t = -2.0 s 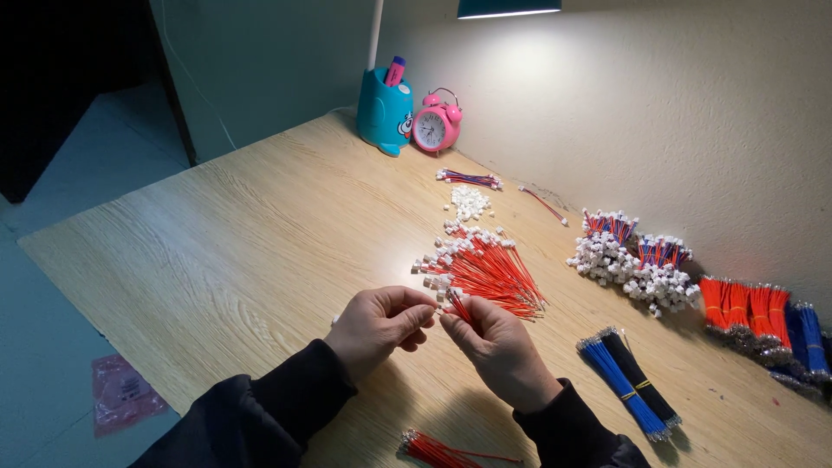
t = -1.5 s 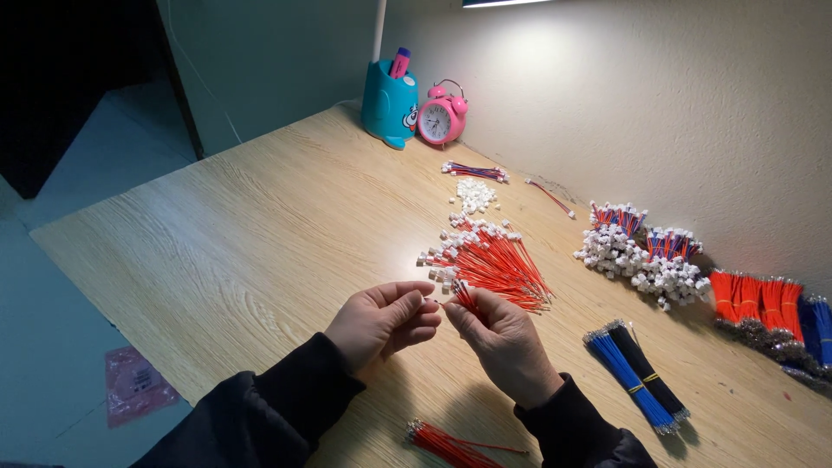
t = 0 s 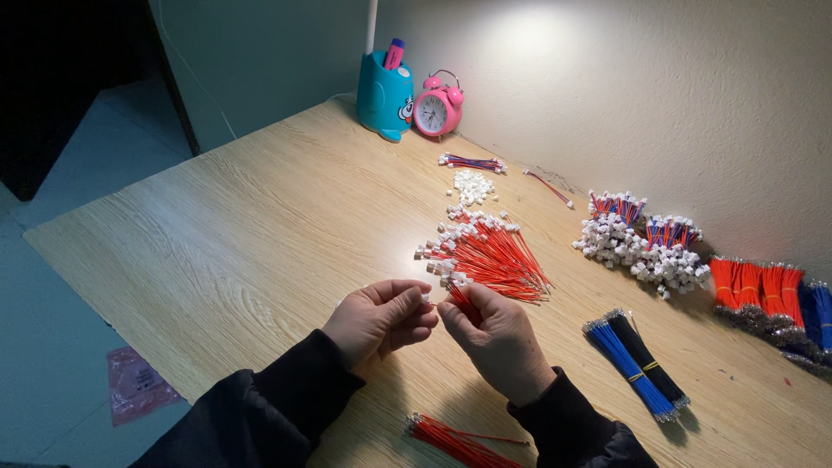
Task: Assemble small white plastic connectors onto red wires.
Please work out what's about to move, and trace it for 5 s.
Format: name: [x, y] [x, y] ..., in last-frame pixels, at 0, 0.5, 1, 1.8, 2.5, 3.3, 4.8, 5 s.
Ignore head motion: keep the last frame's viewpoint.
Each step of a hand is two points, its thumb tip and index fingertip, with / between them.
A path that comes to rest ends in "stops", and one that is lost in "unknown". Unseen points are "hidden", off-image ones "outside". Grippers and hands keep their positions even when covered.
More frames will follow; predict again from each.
small bunch of red wires: [462, 302] [455, 300] [450, 302] [473, 279] [493, 273] [456, 299] [468, 296] [468, 297]
left hand: [417, 294]/[427, 290] [421, 295]/[429, 292] [426, 301]/[430, 298] [414, 313]/[408, 311] [447, 323]/[437, 325] [440, 304]/[443, 307] [427, 295]/[438, 285] [425, 294]/[433, 287]
right hand: [439, 308]/[450, 321] [443, 311]/[454, 324] [437, 309]/[442, 321] [461, 284]/[454, 283] [479, 277]/[472, 291] [444, 311]/[461, 329] [447, 304]/[449, 309] [448, 306]/[451, 309]

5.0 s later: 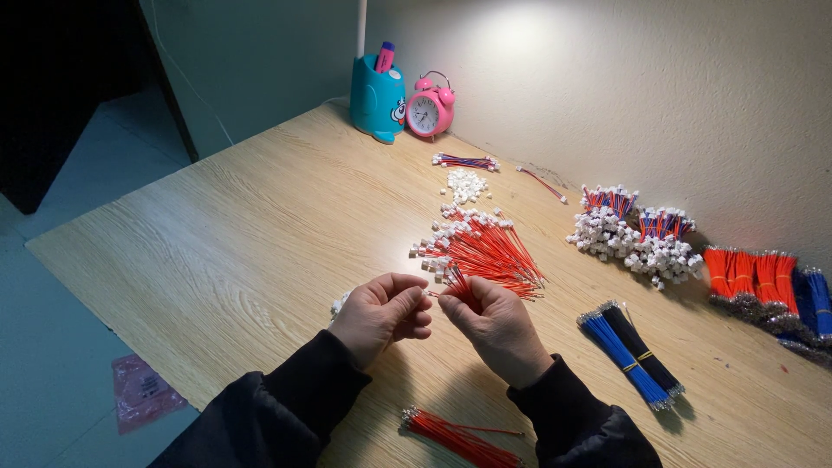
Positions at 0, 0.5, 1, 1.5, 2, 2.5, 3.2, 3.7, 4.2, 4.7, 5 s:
small bunch of red wires: [462, 292] [459, 294] [449, 295] [476, 268] [455, 287] [456, 292] [452, 297] [458, 295] [449, 300] [445, 302] [442, 302]
left hand: [419, 291]/[427, 284] [423, 293]/[433, 286] [430, 297]/[433, 294] [401, 306]/[389, 280] [396, 300]/[393, 295] [390, 291]/[391, 281] [387, 297]/[381, 300] [413, 294]/[419, 295] [411, 296]/[424, 298] [414, 300]/[424, 302] [419, 304]/[426, 304]
right hand: [441, 302]/[445, 305] [440, 304]/[446, 310] [434, 304]/[452, 317] [475, 274]/[469, 277] [445, 297]/[444, 308] [440, 301]/[448, 314] [436, 307]/[446, 319] [436, 305]/[447, 316] [434, 311]/[443, 319] [434, 313]/[451, 325] [429, 313]/[458, 329]

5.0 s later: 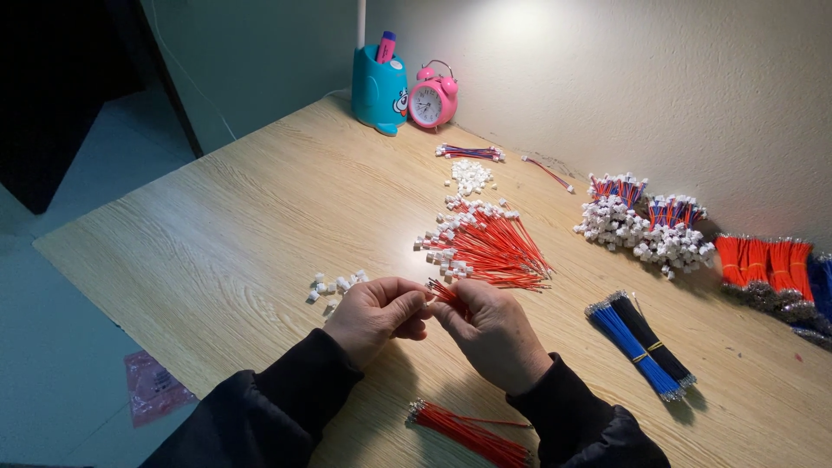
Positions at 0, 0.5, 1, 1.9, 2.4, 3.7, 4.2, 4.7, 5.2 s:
small bunch of red wires: [446, 294] [480, 264] [461, 270] [473, 267] [463, 273] [467, 275] [466, 279] [460, 280] [459, 273]
small pile of white connectors: [334, 287] [334, 287] [397, 317] hidden hidden [401, 323] stops
left hand: [422, 296]/[430, 296] [354, 262]/[354, 242] [406, 302]/[402, 266] [431, 301]/[420, 302] [427, 300]/[420, 298] [424, 264]/[427, 269] [427, 269]/[427, 280] [432, 276]/[430, 282] [436, 269]/[434, 275]
right hand: [433, 305]/[462, 320] [477, 272]/[470, 276] [457, 282]/[449, 283] [467, 275]/[466, 276] [454, 283]/[455, 284] [447, 284]/[449, 291] [446, 285]/[455, 299] [445, 288]/[458, 304] [445, 280]/[444, 289]

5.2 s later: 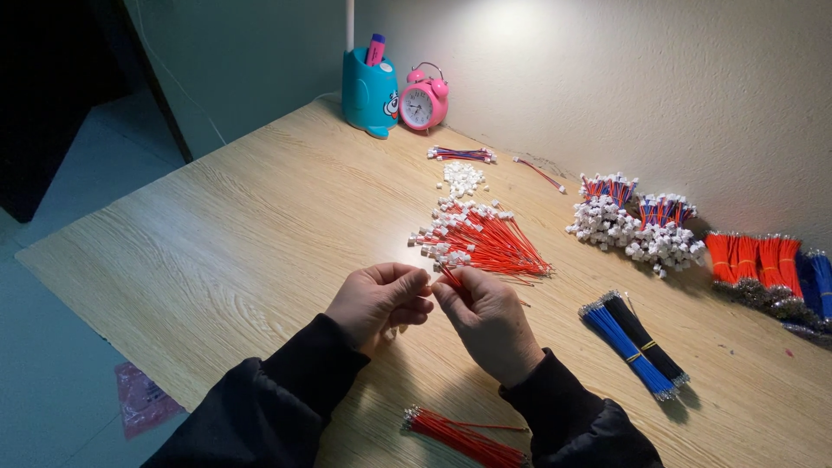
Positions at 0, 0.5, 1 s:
small bunch of red wires: [451, 278] [481, 258] [443, 283]
left hand: [428, 274]/[427, 280] [415, 307]/[407, 301] [420, 280]/[419, 286]
right hand: [437, 286]/[436, 294] [474, 261]/[465, 263] [439, 290]/[438, 298]

